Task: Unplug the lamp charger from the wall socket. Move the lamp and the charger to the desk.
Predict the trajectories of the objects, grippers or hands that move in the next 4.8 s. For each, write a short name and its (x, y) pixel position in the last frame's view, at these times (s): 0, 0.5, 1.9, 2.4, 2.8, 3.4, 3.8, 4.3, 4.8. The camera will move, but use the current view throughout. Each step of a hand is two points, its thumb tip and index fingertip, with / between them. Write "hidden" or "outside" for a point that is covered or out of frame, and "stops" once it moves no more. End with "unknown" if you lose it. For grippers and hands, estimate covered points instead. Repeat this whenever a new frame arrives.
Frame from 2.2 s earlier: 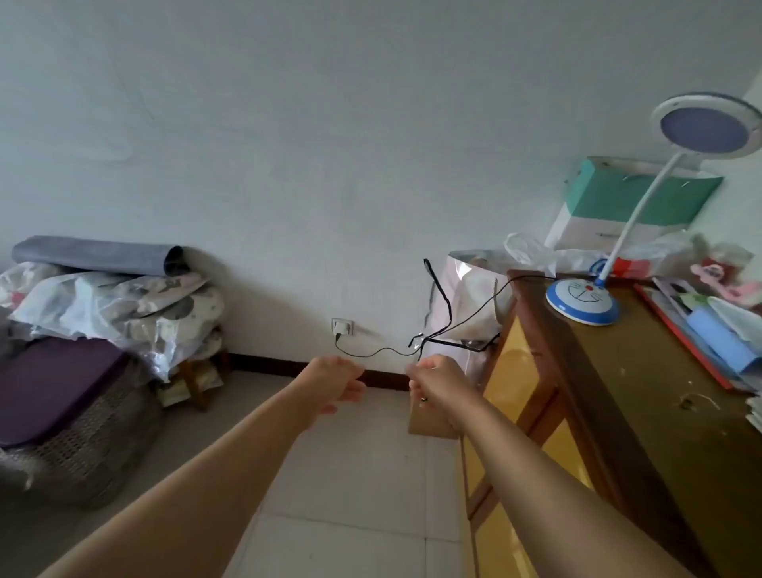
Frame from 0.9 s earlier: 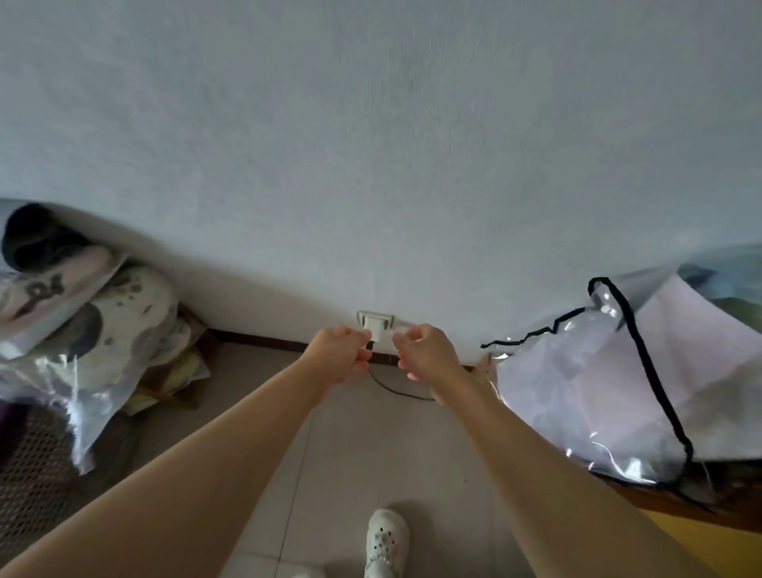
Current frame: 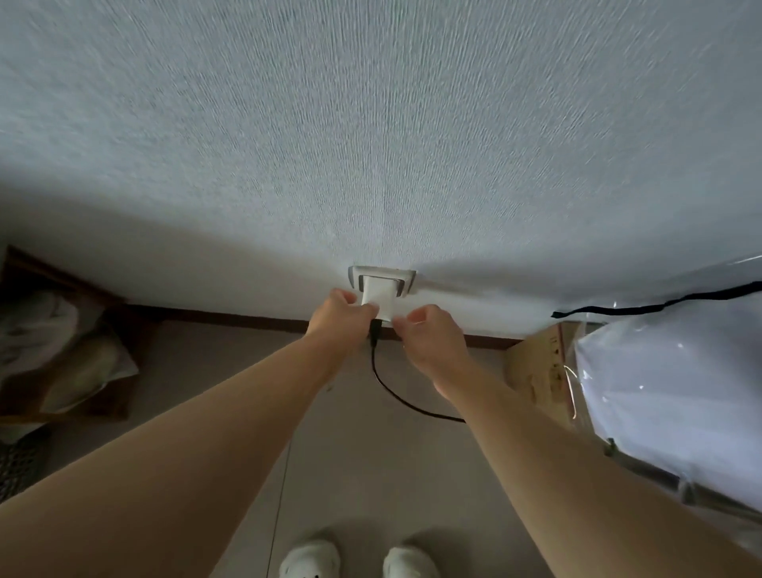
white USB charger: (379, 297) (381, 297) (378, 64) hidden hidden hidden hidden hidden hidden
black lamp cable: (411, 406) (411, 406) (473, 321) hidden hidden hidden hidden hidden hidden
left hand: (374, 300)/(357, 294) (372, 300)/(374, 310) (372, 2)/(377, 65) unknown
right hand: (395, 312)/(406, 314) (386, 294)/(382, 310) (425, 182)/(408, 221) unknown

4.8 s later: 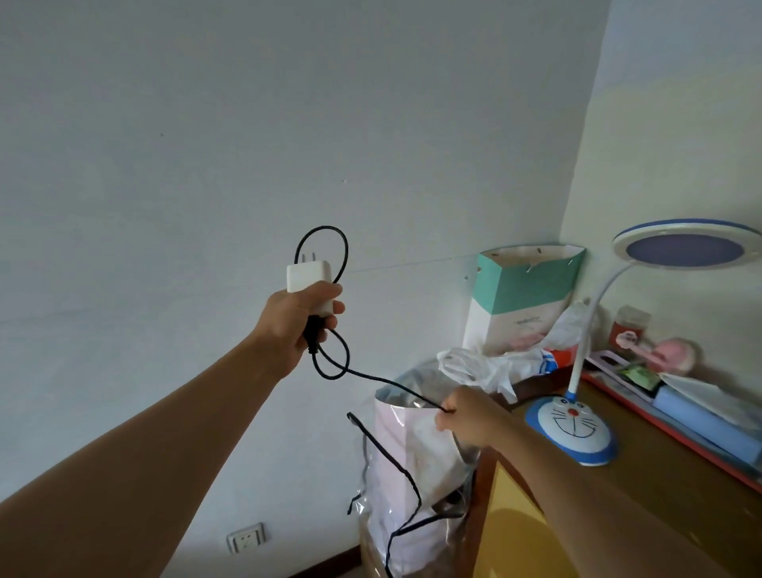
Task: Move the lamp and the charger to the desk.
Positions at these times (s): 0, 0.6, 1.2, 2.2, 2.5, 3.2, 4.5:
white USB charger: (310, 280) (428, 322) (484, 309) (517, 301) (517, 299) (510, 317) (571, 345)
blue and white Doraemon desk lamp: (571, 427) (571, 427) (571, 427) (571, 427) (571, 427) (569, 431) (643, 505)
black lamp cable: (348, 367) (464, 347) (505, 298) (537, 285) (536, 293) (527, 310) (582, 388)
left hand: (338, 291)/(332, 293) (453, 341)/(439, 343) (511, 326)/(504, 320) (535, 318)/(533, 308) (539, 314)/(536, 308) (528, 327)/(523, 324) (600, 367)/(587, 358)
right hand: (436, 416)/(444, 428) (515, 334)/(520, 346) (532, 276)/(528, 283) (558, 275)/(550, 278) (581, 317)/(581, 315) (580, 333)/(588, 341) (680, 361)/(691, 373)

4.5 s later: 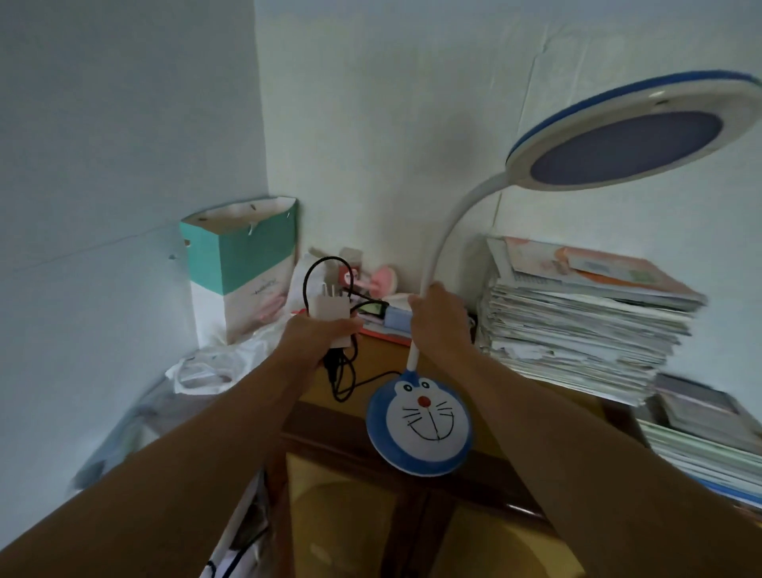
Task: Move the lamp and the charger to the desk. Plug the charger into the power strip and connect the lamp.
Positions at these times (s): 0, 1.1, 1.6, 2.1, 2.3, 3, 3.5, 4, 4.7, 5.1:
white USB charger: (330, 311) outside hidden hidden hidden hidden hidden hidden hidden hidden
blue and white Doraemon desk lamp: (419, 424) outside hidden hidden hidden hidden hidden hidden hidden hidden
black lamp cable: (352, 352) outside hidden hidden hidden hidden hidden hidden hidden hidden
left hand: (362, 324)/(348, 318) outside unknown
right hand: (414, 293)/(421, 299) outside unknown

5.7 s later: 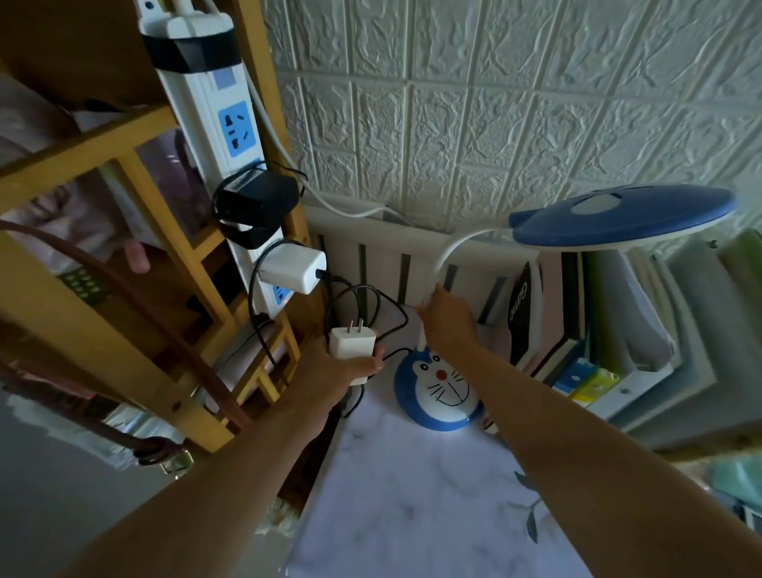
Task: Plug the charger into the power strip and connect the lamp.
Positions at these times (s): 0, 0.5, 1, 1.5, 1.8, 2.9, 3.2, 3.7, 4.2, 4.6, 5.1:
white USB charger: (352, 346) (358, 352) (373, 359) (274, 322) (256, 332) (259, 189) (272, 161) (288, 152) (280, 143) (272, 141) (262, 137)
black lamp cable: (360, 396) (367, 406) (378, 433) (319, 370) (244, 357) (272, 377) (347, 382) (423, 341) (397, 328) (390, 324) (376, 321)
left hand: (381, 365)/(374, 342) (388, 369)/(379, 349) (408, 395)/(395, 365) (311, 350)/(301, 307) (291, 372)/(270, 297) (209, 144)/(219, 151) (222, 128)/(252, 153) (222, 194)/(219, 154) (218, 198)/(211, 156) (214, 193)/(207, 153) (217, 192)/(206, 144)
right hand: (423, 304)/(426, 305) (425, 305)/(430, 308) (417, 320)/(381, 270) (391, 290)/(372, 277) (264, 210)/(257, 242) (253, 241)/(267, 251) (266, 160)/(298, 193) (294, 141)/(318, 131) (279, 135)/(307, 122) (272, 142)/(299, 124) (262, 139)/(291, 122)

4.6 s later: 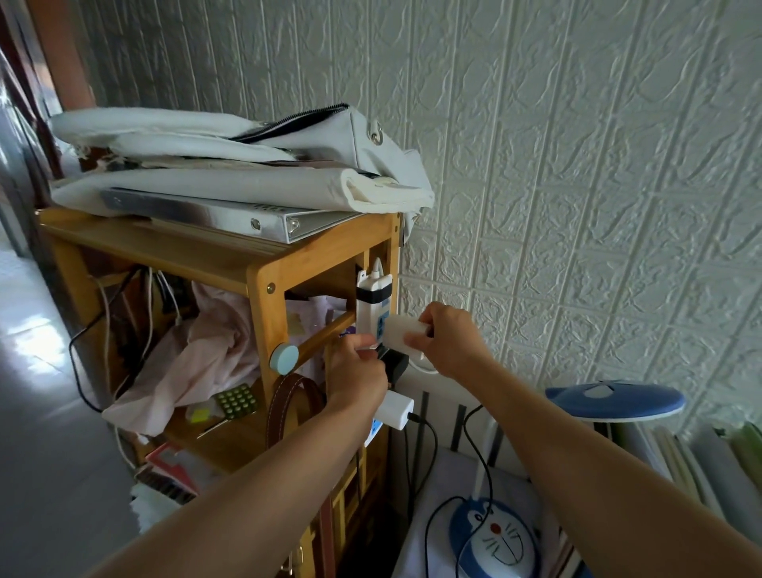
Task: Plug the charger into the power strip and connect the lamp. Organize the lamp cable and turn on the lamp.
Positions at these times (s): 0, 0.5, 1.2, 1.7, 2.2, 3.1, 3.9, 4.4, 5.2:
black lamp cable: (480, 455) (470, 452) (476, 451) (478, 449) (482, 460) outside outside outside (402, 541)
left hand: (373, 362)/(369, 338) (373, 360)/(370, 334) (421, 350)/(434, 316) (409, 346)/(427, 317) (410, 347)/(425, 318) (445, 497)/(471, 469) outside/(453, 568) (349, 546)/(364, 537) outside
right hand: (405, 335)/(419, 326) (397, 332)/(412, 322) (441, 360)/(452, 340) (442, 346)/(443, 347) (441, 344)/(442, 346) (497, 503)/(511, 459) (471, 519)/(471, 515) (426, 488)/(419, 491) (418, 525)/(415, 532)

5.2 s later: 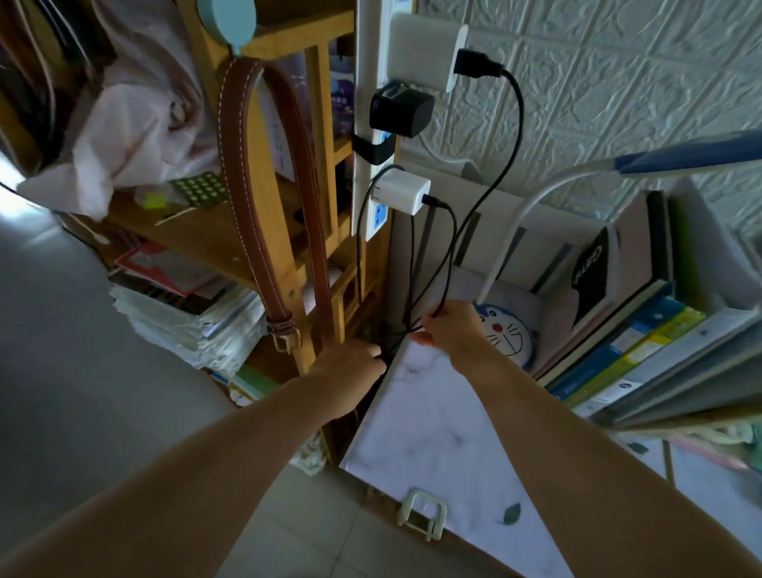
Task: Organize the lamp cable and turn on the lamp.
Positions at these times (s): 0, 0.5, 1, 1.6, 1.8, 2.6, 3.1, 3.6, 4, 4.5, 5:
blue and white Doraemon desk lamp: (500, 337) (500, 337) (500, 337) (500, 337) (500, 337) (487, 341) (476, 345) stops
black lamp cable: (408, 330) (424, 308) (414, 315) (453, 249) stops
left hand: (353, 369)/(375, 367) (393, 347)/(405, 319) (390, 354)/(400, 314) (480, 363)/(489, 308) (483, 350)/(485, 303) (486, 365)/(468, 306) (464, 374)/(465, 313) (448, 367)/(464, 320) (448, 370)/(464, 321) (449, 379)/(456, 322) (451, 381)/(457, 328)
right hand: (423, 320)/(420, 326) (436, 276)/(437, 280) (427, 287)/(424, 289) (497, 337)/(516, 297) (506, 344)/(522, 303) (481, 321)/(501, 309) (476, 348)/(505, 326) (475, 368)/(479, 324) (474, 371)/(476, 325) (475, 394)/(500, 340) (465, 387)/(488, 329)

